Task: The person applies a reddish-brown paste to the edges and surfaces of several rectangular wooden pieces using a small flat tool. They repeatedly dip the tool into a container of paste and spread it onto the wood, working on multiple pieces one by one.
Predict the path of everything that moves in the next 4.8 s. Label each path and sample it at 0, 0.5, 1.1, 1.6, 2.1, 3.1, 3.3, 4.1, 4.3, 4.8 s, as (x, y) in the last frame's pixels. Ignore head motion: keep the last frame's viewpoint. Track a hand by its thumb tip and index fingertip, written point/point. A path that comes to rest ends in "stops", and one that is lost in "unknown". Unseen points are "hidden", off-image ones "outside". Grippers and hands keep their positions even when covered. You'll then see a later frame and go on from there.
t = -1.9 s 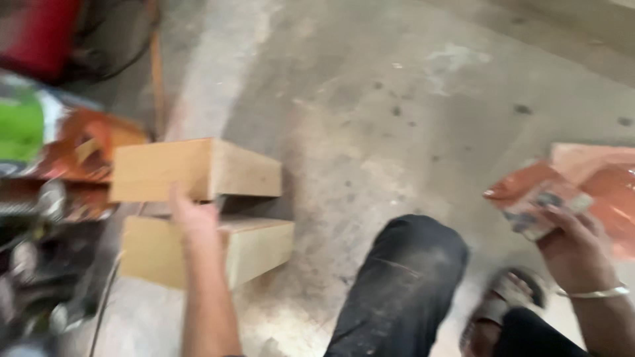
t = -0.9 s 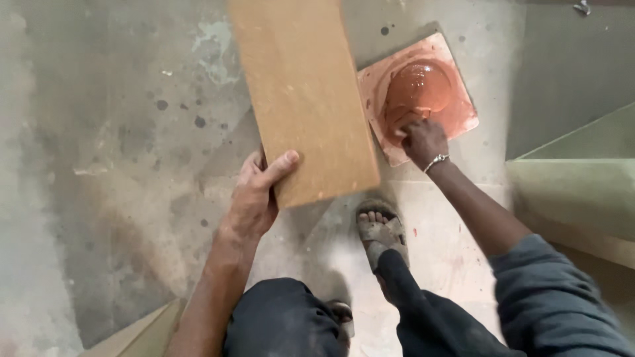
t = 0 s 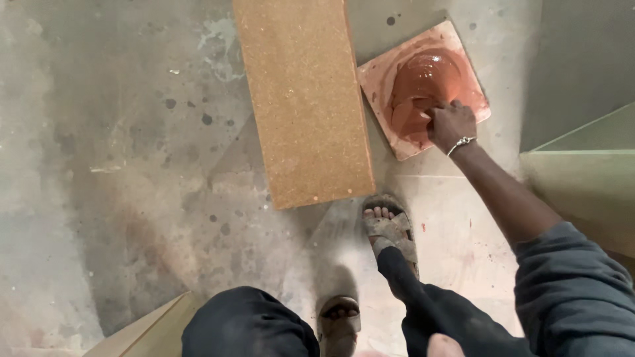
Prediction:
open wooden box: (306, 99) (306, 99) (308, 94) (311, 87) (316, 87) stops
flat metal putty scraper: (423, 109) (402, 117) (394, 122) (418, 107) (432, 14) outside outside outside outside (367, 66)
left hand: (426, 331)/(471, 316) (343, 141)/(377, 113) (305, 65)/(296, 41) (295, 34)/outside (305, 18)/outside (304, 16)/outside (306, 15)/outside (308, 14)/outside (312, 16)/outside (297, 9)/outside
right hand: (427, 127)/(421, 118) (405, 119)/(392, 105) (396, 125)/(392, 123) (415, 116)/(407, 106) (437, 19)/outside outside outside outside outside (401, 61)/(368, 59)

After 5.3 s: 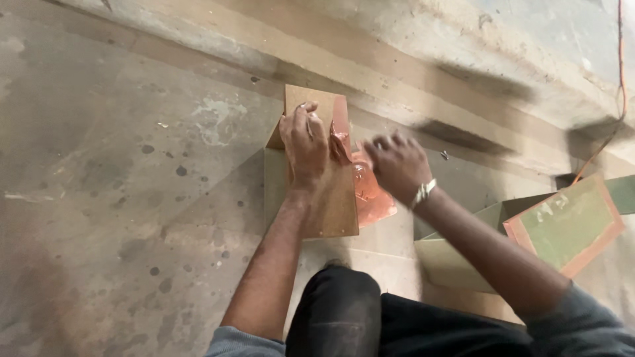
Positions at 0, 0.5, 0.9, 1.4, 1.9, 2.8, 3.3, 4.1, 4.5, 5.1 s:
open wooden box: (317, 164) (319, 166) (316, 165) (315, 164) (315, 165) (315, 161) (314, 161) (298, 163) (277, 171) (266, 177)
flat metal putty scraper: (361, 155) (349, 199) (347, 175) (340, 161) (353, 191) (347, 237) (377, 189) (340, 214) (392, 195) (352, 181)
left hand: (312, 116)/(315, 105) (311, 116)/(317, 108) (312, 133)/(312, 125) (317, 129)/(312, 125) (306, 155)/(303, 147) (305, 161)/(303, 153) (305, 173)/(302, 163) (283, 156)/(266, 152) (264, 174)/(253, 168) (280, 182)/(273, 177)
right hand: (376, 162)/(365, 146) (365, 206)/(344, 198) (359, 190)/(343, 177) (346, 166)/(327, 154) (361, 199)/(347, 184) (351, 245)/(334, 232) (382, 185)/(372, 178) (336, 209)/(335, 206) (397, 189)/(388, 181) (359, 187)/(348, 168)

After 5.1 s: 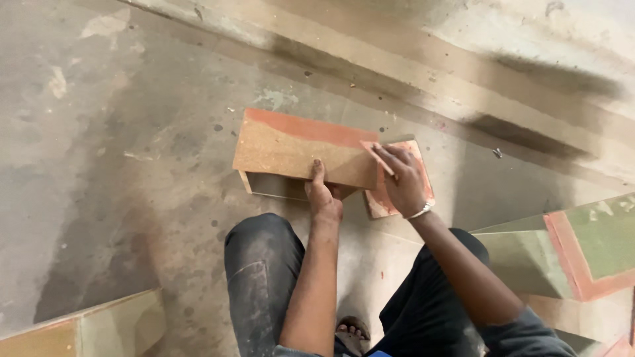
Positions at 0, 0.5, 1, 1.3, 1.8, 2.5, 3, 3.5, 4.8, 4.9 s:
open wooden box: (306, 153) (307, 152) (306, 150) (305, 149) (306, 151) (322, 164) (319, 163) stops
flat metal putty scraper: (377, 156) (384, 149) (382, 152) (392, 163) (374, 196) (287, 162) (282, 156) (276, 146) (269, 199) (277, 170)
left hand: (316, 157)/(312, 155) (316, 156)/(315, 153) (316, 153)/(314, 152) (315, 151)/(316, 151) (317, 152)/(326, 146) (325, 162)/(326, 153) (322, 165)/(321, 162) (320, 167)/(319, 164) (315, 172)/(302, 159) (322, 167)/(318, 163)
right hand: (383, 163)/(373, 143) (396, 155)/(381, 138) (387, 161)/(371, 146) (396, 170)/(385, 153) (387, 199)/(371, 188) (294, 165)/(268, 152) (293, 164)/(271, 152) (281, 155)/(267, 151) (275, 206)/(268, 196) (278, 173)/(269, 163)

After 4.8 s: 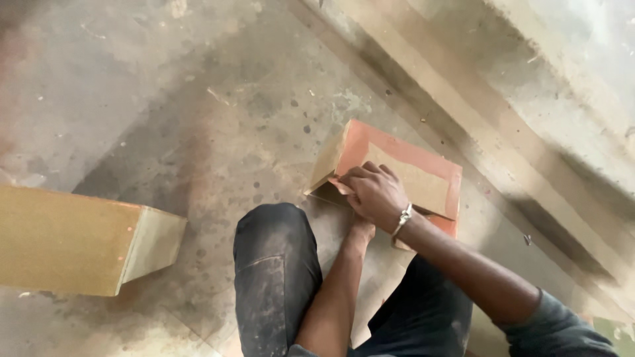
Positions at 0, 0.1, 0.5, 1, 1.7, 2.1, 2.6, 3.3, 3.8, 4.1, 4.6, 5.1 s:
open wooden box: (390, 171) (390, 171) (393, 173) (400, 186) (408, 182) (405, 184) (406, 183) (409, 182) (407, 180) stops
flat metal putty scraper: (341, 185) (359, 164) (345, 173) (423, 139) (435, 157) (409, 129) (429, 148) (432, 189) (449, 197) (453, 195) (468, 244) (454, 258)
left hand: (387, 180)/(376, 165) (394, 179)/(387, 174) (385, 173)/(377, 161) (387, 172)/(386, 158) (396, 155)/(386, 141) (392, 158)/(380, 144) (392, 156)/(377, 139) (396, 155)/(383, 140) (396, 155)/(396, 149) (395, 159)/(395, 155) (392, 162)/(389, 157) (396, 175)/(399, 171)
right hand: (345, 194)/(341, 182) (360, 166)/(354, 155) (350, 174)/(347, 163) (433, 148)/(420, 130) (442, 165)/(429, 157) (408, 128)/(402, 124) (434, 160)/(423, 142) (437, 188)/(430, 185) (454, 209)/(441, 184) (461, 202)/(449, 183) (476, 256)/(464, 238) (452, 277)/(452, 251)

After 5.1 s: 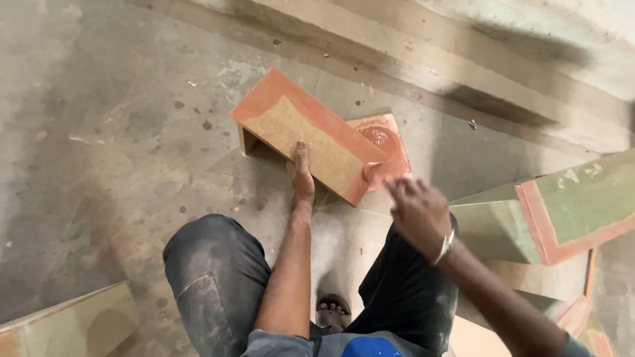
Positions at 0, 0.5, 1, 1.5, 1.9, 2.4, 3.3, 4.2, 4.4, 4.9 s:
open wooden box: (309, 137) (307, 137) (295, 143) (246, 133) (250, 129) (279, 124) (282, 125) (275, 126) (277, 127) (281, 126)
flat metal putty scraper: (391, 188) (367, 210) (372, 170) (360, 166) (370, 172) (367, 132) (319, 125) (322, 103) (322, 120) (321, 107)
left hand: (298, 135)/(305, 127) (298, 137)/(302, 128) (289, 151)/(289, 143) (262, 140)/(268, 125) (269, 121)/(288, 103) (323, 123)/(329, 118) (296, 73)/(304, 68) (287, 74)/(296, 68) (288, 74)/(296, 69) (292, 74)/(300, 73)
right hand: (397, 208)/(386, 183) (381, 217)/(364, 200) (378, 164)/(372, 161) (353, 175)/(359, 162) (367, 173)/(368, 170) (369, 134)/(366, 128) (318, 130)/(316, 119) (321, 111)/(320, 87) (321, 128)/(320, 107) (321, 116)/(319, 98)

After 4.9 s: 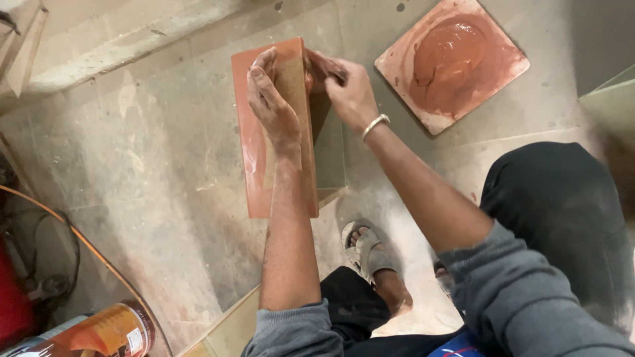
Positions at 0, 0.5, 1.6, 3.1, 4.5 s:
open wooden box: (280, 129) (280, 128) (279, 128) (277, 129) (162, 32)
flat metal putty scraper: (323, 66) (334, 123) (330, 134) (449, 74) (480, 73)
left hand: (254, 71)/(273, 53) (246, 70)/(277, 51) (285, 107)/(286, 98) (382, 148)/(381, 142) (145, 29)/(154, 19)
right hand: (328, 77)/(317, 56) (343, 143)/(335, 118) (332, 150)/(325, 131) (462, 85)/(448, 43) (480, 104)/(470, 96)

